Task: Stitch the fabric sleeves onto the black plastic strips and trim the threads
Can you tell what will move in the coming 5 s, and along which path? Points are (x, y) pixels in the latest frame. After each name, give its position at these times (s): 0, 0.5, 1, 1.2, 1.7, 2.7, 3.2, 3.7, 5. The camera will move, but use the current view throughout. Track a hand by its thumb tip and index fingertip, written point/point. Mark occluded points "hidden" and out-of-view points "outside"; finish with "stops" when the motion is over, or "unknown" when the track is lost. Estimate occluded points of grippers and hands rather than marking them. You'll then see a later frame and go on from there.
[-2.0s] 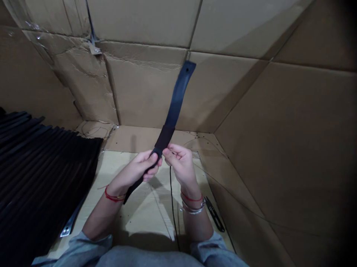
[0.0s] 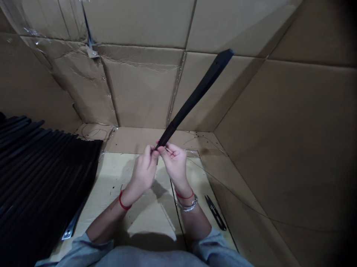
curved black plastic strip with dark sleeve: (167, 136) (163, 140) (165, 140) (163, 135) (160, 137) (166, 138) (165, 144) (171, 142) (156, 154)
thin black cord: (174, 197) (174, 194) (173, 193) (174, 196) (175, 195) (178, 195) (179, 198) (183, 197) (196, 228)
left hand: (156, 148)/(157, 158) (152, 144)/(159, 161) (157, 145)/(158, 162) (152, 144)/(157, 158) (158, 148)/(159, 161) (159, 149)/(160, 161) (154, 152)/(158, 169) (163, 157)/(165, 173) (152, 148)/(148, 170)
right hand: (160, 146)/(158, 144) (157, 146)/(154, 151) (157, 150)/(160, 160) (154, 147)/(152, 150) (157, 147)/(156, 155) (157, 149)/(155, 152) (155, 158)/(160, 168) (174, 149)/(164, 153) (164, 176)/(159, 173)

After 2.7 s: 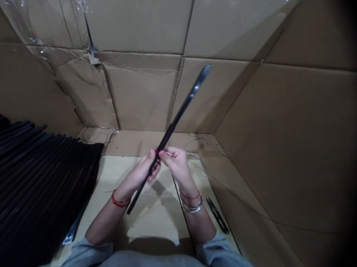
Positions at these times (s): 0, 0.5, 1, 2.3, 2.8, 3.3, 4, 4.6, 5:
curved black plastic strip with dark sleeve: (165, 141) (165, 146) (171, 145) (156, 156) (123, 139) (126, 135) (159, 146) (168, 150) (167, 142)
thin black cord: (178, 197) (179, 199) (183, 198) (196, 229) (188, 216) (180, 202) (180, 202) (186, 208) (184, 206)
left hand: (159, 151)/(160, 163) (154, 154)/(158, 172) (163, 159)/(166, 175) (152, 151)/(149, 172) (118, 142)/(122, 167) (124, 147)/(128, 165) (154, 153)/(156, 167) (160, 161)/(164, 176) (157, 157)/(160, 169)
right hand: (157, 151)/(155, 155) (155, 160)/(160, 170) (173, 151)/(163, 155) (164, 178)/(159, 175) unknown

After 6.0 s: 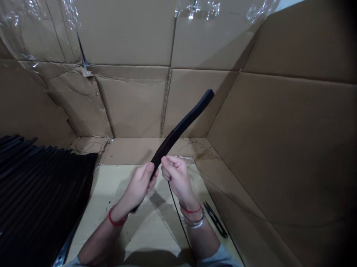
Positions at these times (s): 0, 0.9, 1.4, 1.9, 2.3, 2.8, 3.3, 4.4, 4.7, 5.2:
curved black plastic strip with dark sleeve: (165, 147) (170, 151) (169, 147) (164, 147) (173, 152) (173, 147) (173, 146) (170, 144) (172, 144) (186, 149)
thin black cord: (177, 209) (178, 208) (179, 207) (178, 206) (181, 208) (181, 208) (177, 209) (178, 211) (181, 209) (188, 212)
left hand: (154, 161)/(156, 175) (158, 166)/(160, 181) (156, 163)/(159, 179) (156, 164)/(158, 177) (156, 163)/(161, 182) (163, 172)/(163, 181) (159, 170)/(157, 178) (155, 168)/(157, 183) (158, 167)/(160, 178) (169, 175)/(171, 187)
right hand: (162, 158)/(161, 165) (163, 159)/(158, 161) (161, 158)/(158, 158) (166, 158)/(162, 165) (164, 159)/(164, 169) (162, 167)/(159, 166) (161, 165)/(159, 161) (161, 169)/(157, 165) (163, 163)/(160, 168) (178, 159)/(180, 173)

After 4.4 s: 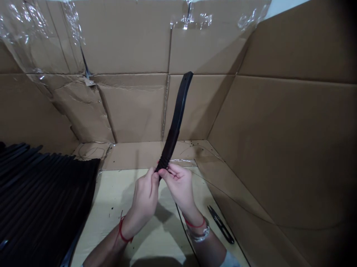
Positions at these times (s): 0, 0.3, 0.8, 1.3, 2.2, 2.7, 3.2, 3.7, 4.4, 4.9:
curved black plastic strip with dark sleeve: (169, 148) (172, 148) (185, 153) (169, 158) (181, 152) (173, 157) (174, 154) (171, 151) (176, 149) (174, 151)
thin black cord: (179, 215) (182, 213) (189, 216) (182, 228) (185, 217) (184, 217) (182, 216) (184, 218) stops
left hand: (156, 173)/(158, 188) (159, 171)/(161, 182) (169, 179)/(172, 192) (156, 175)/(156, 195) (159, 174)/(165, 185) (160, 174)/(164, 189) (157, 169)/(160, 186) (161, 176)/(165, 187) (161, 173)/(162, 184) (162, 175)/(165, 191)
right hand: (161, 173)/(157, 170) (163, 167)/(161, 172) (177, 162)/(180, 176) (157, 174)/(158, 181) (166, 168)/(162, 167) (164, 172)/(155, 172) (162, 170)/(157, 172) (163, 169)/(162, 171) (164, 165)/(162, 174) (163, 168)/(162, 176)

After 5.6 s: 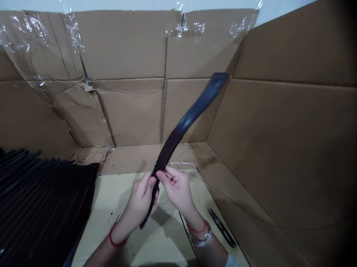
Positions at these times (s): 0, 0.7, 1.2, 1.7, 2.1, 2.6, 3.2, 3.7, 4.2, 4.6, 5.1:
curved black plastic strip with dark sleeve: (168, 150) (165, 156) (183, 156) (169, 160) (173, 158) (175, 162) (179, 154) (177, 153) (176, 158) (173, 152) (176, 159)
thin black cord: (183, 224) (183, 221) (189, 222) (181, 222) (185, 232) (184, 229) (184, 228) (184, 225) (181, 224) (184, 231) (182, 228)
left hand: (154, 173)/(155, 185) (155, 175)/(160, 193) (169, 184)/(172, 195) (155, 177)/(158, 198) (154, 177)/(155, 205) (157, 175)/(160, 187) (163, 179)/(164, 182) (160, 179)/(163, 191) (156, 174)/(162, 191) (159, 178)/(158, 190) (153, 176)/(159, 192)
right hand: (159, 169)/(159, 177) (157, 178)/(156, 180) (173, 165)/(172, 169) (155, 182)/(157, 186) (157, 182)/(157, 187) (161, 174)/(160, 175) (161, 173)/(161, 169) (166, 170)/(161, 172) (158, 176)/(156, 175) (161, 171)/(159, 176) (160, 174)/(157, 177)

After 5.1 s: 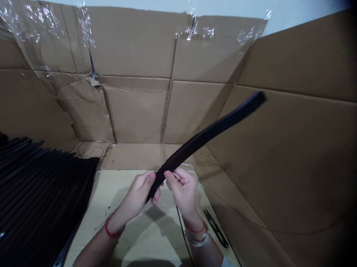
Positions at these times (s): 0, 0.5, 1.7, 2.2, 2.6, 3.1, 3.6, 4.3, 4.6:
curved black plastic strip with dark sleeve: (178, 158) (186, 162) (179, 154) (165, 155) (174, 152) (167, 154) (172, 153) (176, 154) (175, 156)
right hand: (162, 171)/(158, 174) (157, 180)/(157, 175) (160, 173)/(157, 168) (157, 170)/(154, 172) (163, 168)/(165, 178) (157, 173)/(159, 184) (162, 167)/(160, 173) (162, 170)/(161, 176) (163, 172)/(156, 170)

